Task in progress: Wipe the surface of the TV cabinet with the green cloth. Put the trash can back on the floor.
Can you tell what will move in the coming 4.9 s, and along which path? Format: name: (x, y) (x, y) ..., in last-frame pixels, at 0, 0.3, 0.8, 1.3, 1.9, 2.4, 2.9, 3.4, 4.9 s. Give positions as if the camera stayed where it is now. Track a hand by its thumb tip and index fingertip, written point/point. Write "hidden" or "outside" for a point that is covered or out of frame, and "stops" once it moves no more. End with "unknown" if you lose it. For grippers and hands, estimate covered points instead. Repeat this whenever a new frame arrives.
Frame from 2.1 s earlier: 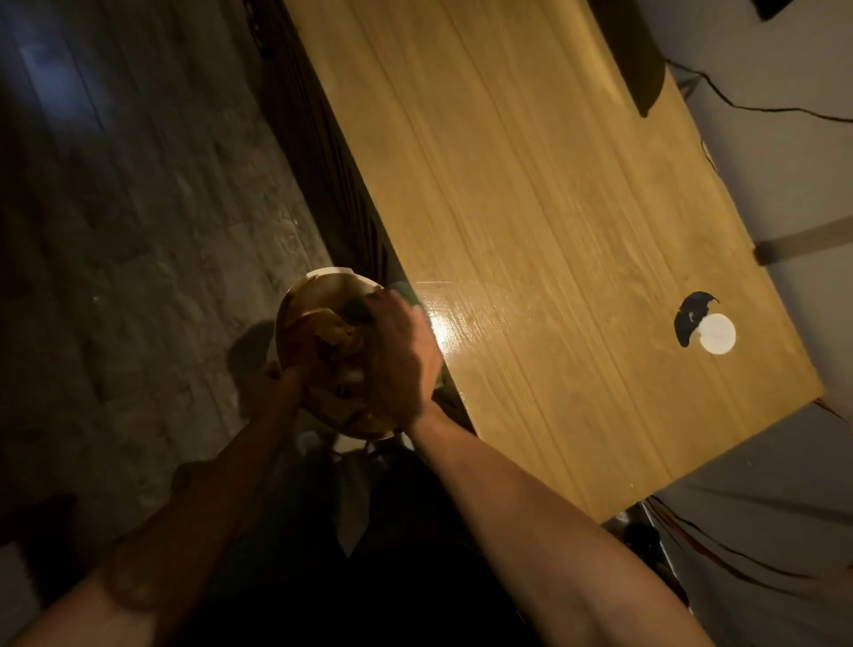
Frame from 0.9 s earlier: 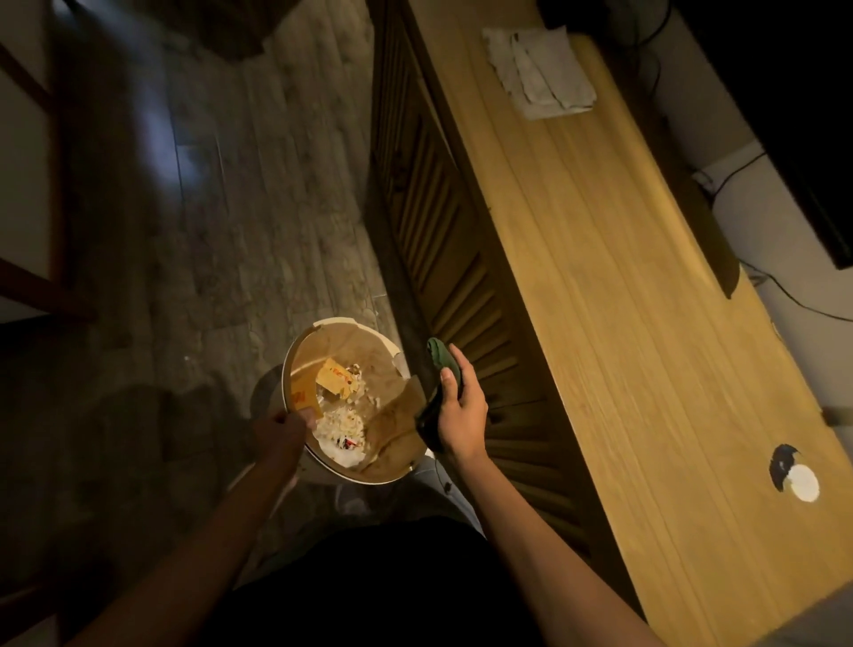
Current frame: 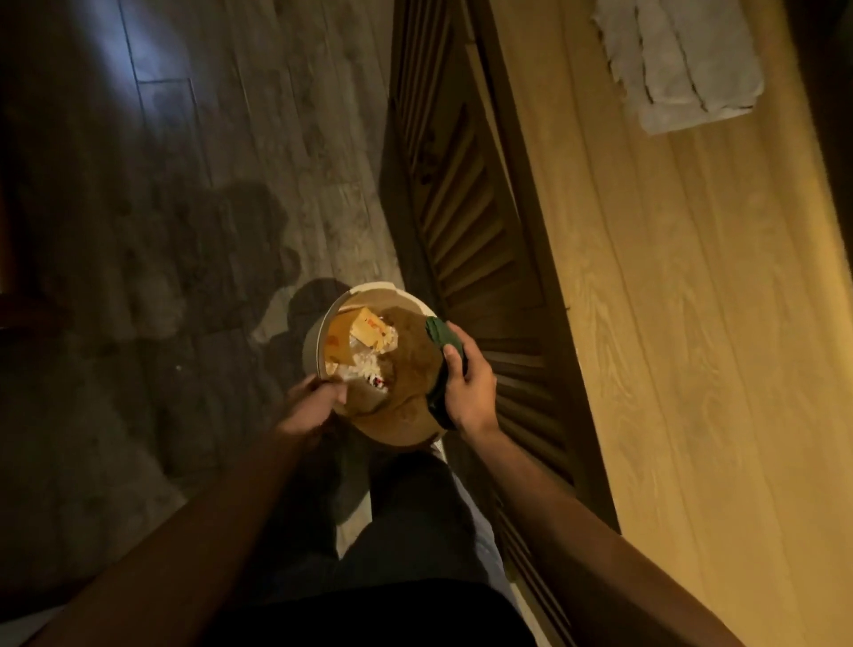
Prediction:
small round trash can: (380, 364) (387, 331) (394, 319) (386, 313) stops
green cloth: (444, 350) (432, 328) (417, 307) (407, 296) (368, 265) (348, 207) (376, 210) (433, 66) (558, 126)
left hand: (345, 395)/(345, 381) (356, 345)/(353, 336) (368, 320)/(370, 318) (361, 316)/(360, 313) (348, 245)/(367, 258) (363, 220)/(377, 202) (367, 188)/(382, 182) (401, 79)/(442, 30) (545, 54)/(547, 64)
right hand: (450, 347)/(449, 326) (440, 327)/(442, 309) (425, 308)/(426, 293) (415, 298)/(416, 283) (376, 279)/(382, 248) (338, 248)/(390, 169) (401, 265)/(423, 227) (518, 132)/(516, 101) (599, 159)/(599, 156)

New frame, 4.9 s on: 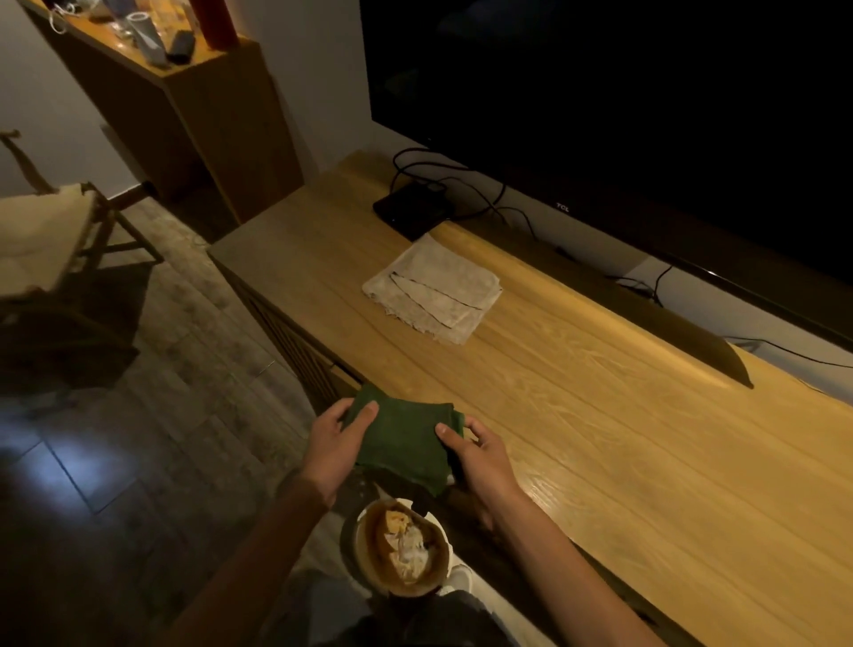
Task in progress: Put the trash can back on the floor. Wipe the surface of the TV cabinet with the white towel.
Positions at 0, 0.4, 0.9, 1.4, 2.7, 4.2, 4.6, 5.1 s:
green cloth: (404, 438) (406, 391) (387, 360) stops
off-white towel: (432, 288) (432, 288) (432, 288) (435, 285) (529, 399) (585, 333) (597, 317) (580, 385)
left hand: (373, 406)/(378, 405) (386, 356)/(380, 357) (372, 333)/(369, 336) (404, 257)/(394, 263) (497, 370)/(516, 356) (499, 349)/(505, 324) (498, 345)/(500, 328) (497, 349)/(508, 329)
right hand: (437, 428)/(437, 420) (440, 382)/(435, 382) (418, 356)/(411, 356) (488, 301)/(499, 311) (584, 411)/(616, 402) (562, 323)/(565, 304) (584, 294)/(597, 298) (554, 373)/(566, 353)

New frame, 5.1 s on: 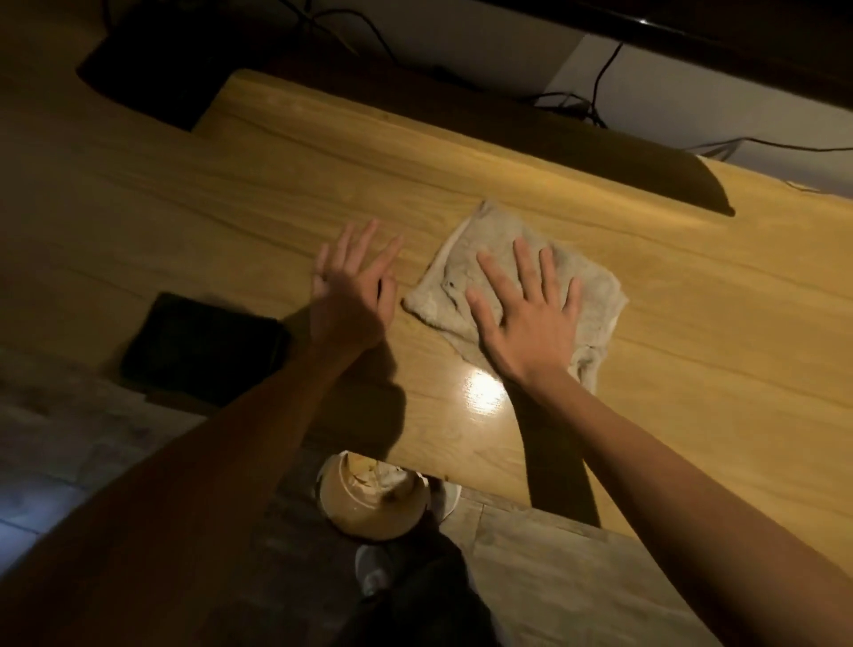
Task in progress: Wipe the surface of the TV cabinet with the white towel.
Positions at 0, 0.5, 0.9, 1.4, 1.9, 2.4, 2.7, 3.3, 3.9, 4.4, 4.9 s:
off-white towel: (517, 296) (562, 448) (602, 332) (624, 186) (643, 284) (677, 489) (697, 460) (757, 264) (736, 269) (794, 509) (819, 506)
left hand: (387, 277)/(395, 239) (488, 328)/(504, 290) (514, 335)/(497, 279) (519, 322)/(499, 272) (512, 313)/(501, 268) (574, 360)/(567, 312) (607, 350)/(598, 304) (639, 317)/(639, 264) (643, 305)/(631, 258) (691, 381)/(706, 334) (715, 402)/(712, 363)
right hand: (476, 293)/(487, 251) (520, 466)/(511, 412) (568, 337)/(551, 290) (601, 172)/(608, 183) (614, 278)/(625, 239) (637, 509)/(638, 454) (656, 460)/(653, 408) (730, 248)/(731, 213) (706, 262)/(705, 227) (750, 523)/(741, 471) (774, 511)/(754, 459)

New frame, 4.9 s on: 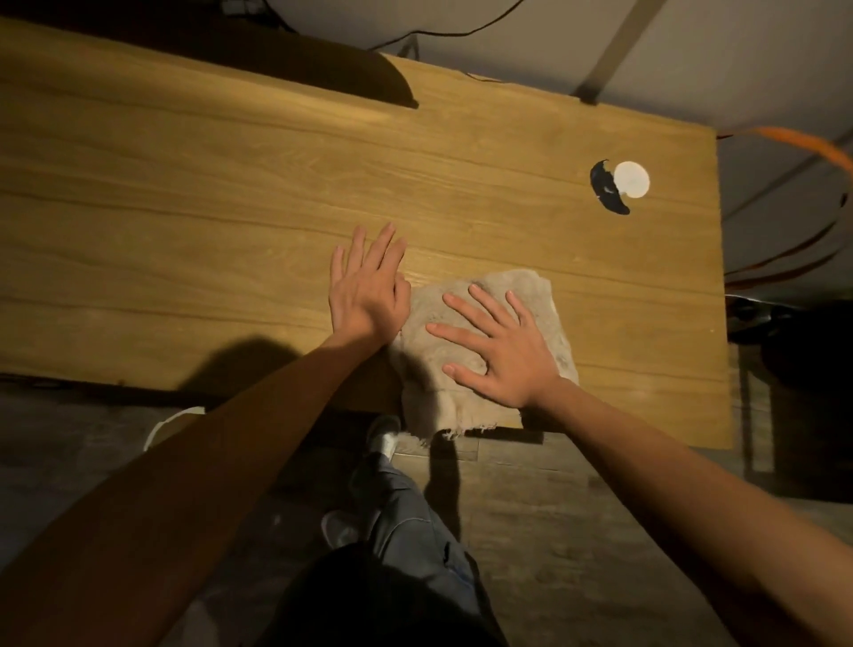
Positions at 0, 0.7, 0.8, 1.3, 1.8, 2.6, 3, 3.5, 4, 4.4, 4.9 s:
off-white towel: (482, 350) (504, 133) (507, 116) (512, 165) (577, 378) (622, 220) (633, 151) (672, 196) (669, 354) (634, 380) (595, 327)
left hand: (395, 276)/(399, 243) (432, 255)/(426, 205) (432, 254)/(426, 202) (429, 250)/(422, 209) (445, 270)/(429, 236) (553, 233)/(542, 197) (549, 228)/(549, 188) (552, 229)/(546, 192) (560, 315)/(555, 274) (522, 340)/(534, 302) (521, 335)/(507, 292)
right hand: (448, 362)/(433, 321) (475, 123)/(482, 96) (480, 101)/(489, 79) (482, 168)/(484, 137) (556, 405)/(538, 361) (591, 216)/(585, 183) (612, 132)/(614, 108) (669, 185)/(685, 166) (658, 351)/(674, 318) (601, 395)/(615, 354) (568, 351)/(551, 307)

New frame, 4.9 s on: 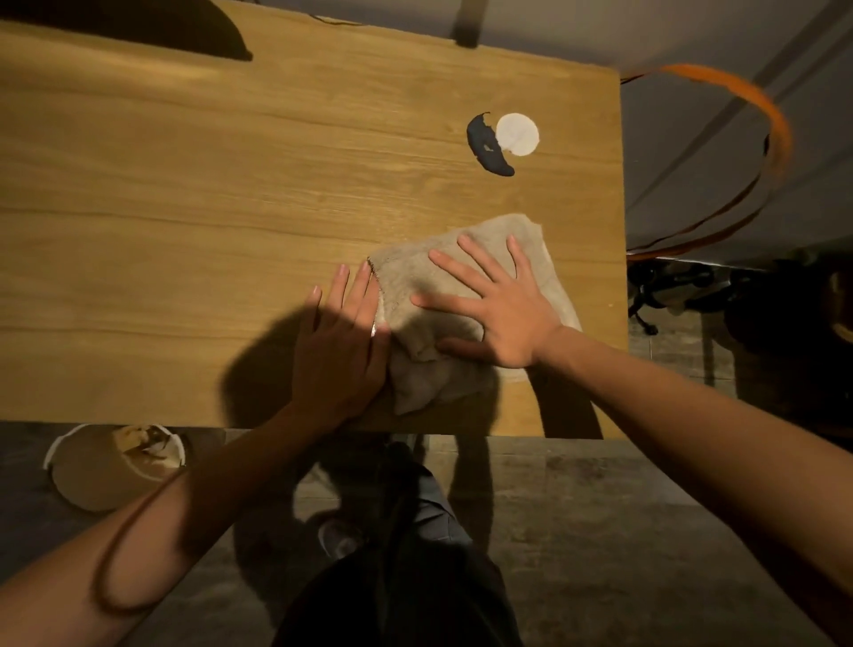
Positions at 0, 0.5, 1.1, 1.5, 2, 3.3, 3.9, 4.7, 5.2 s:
off-white towel: (469, 310) (529, 280) (483, 390) (403, 431) outside (129, 568) outside outside outside
left hand: (379, 325)/(365, 275) (378, 332)/(372, 277) (439, 397)/(414, 372) (365, 457)/(370, 408) outside/(185, 556) outside (57, 615)/(85, 523) outside outside
right hand: (440, 339)/(418, 289) (500, 269)/(531, 237) (435, 420)/(448, 379) (383, 472)/(389, 414) (194, 607)/outside (380, 241)/(398, 247) (44, 601)/(64, 554) (208, 553)/(197, 488) outside

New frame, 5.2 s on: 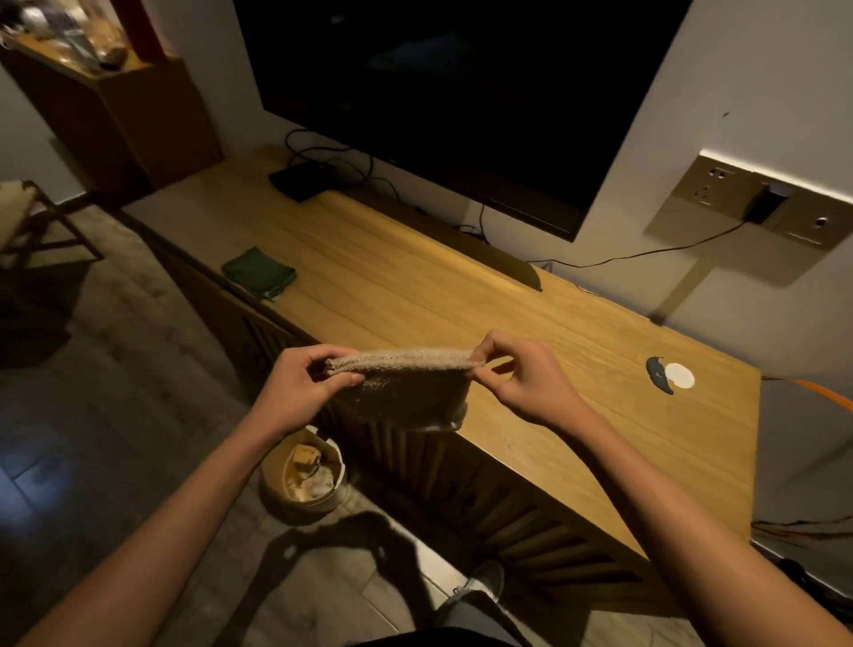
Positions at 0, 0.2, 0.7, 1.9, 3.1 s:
off-white towel: (404, 384) (372, 391) (343, 443) (245, 318) (268, 197)
left hand: (358, 382)/(364, 358) (325, 388)/(338, 363) (348, 404)/(352, 390) (181, 257)/(200, 272) (250, 163)/(252, 175)
right hand: (469, 373)/(468, 368) (428, 364)/(428, 352) (336, 383)/(336, 338) (311, 342)/(313, 327) (308, 204)/(305, 197)

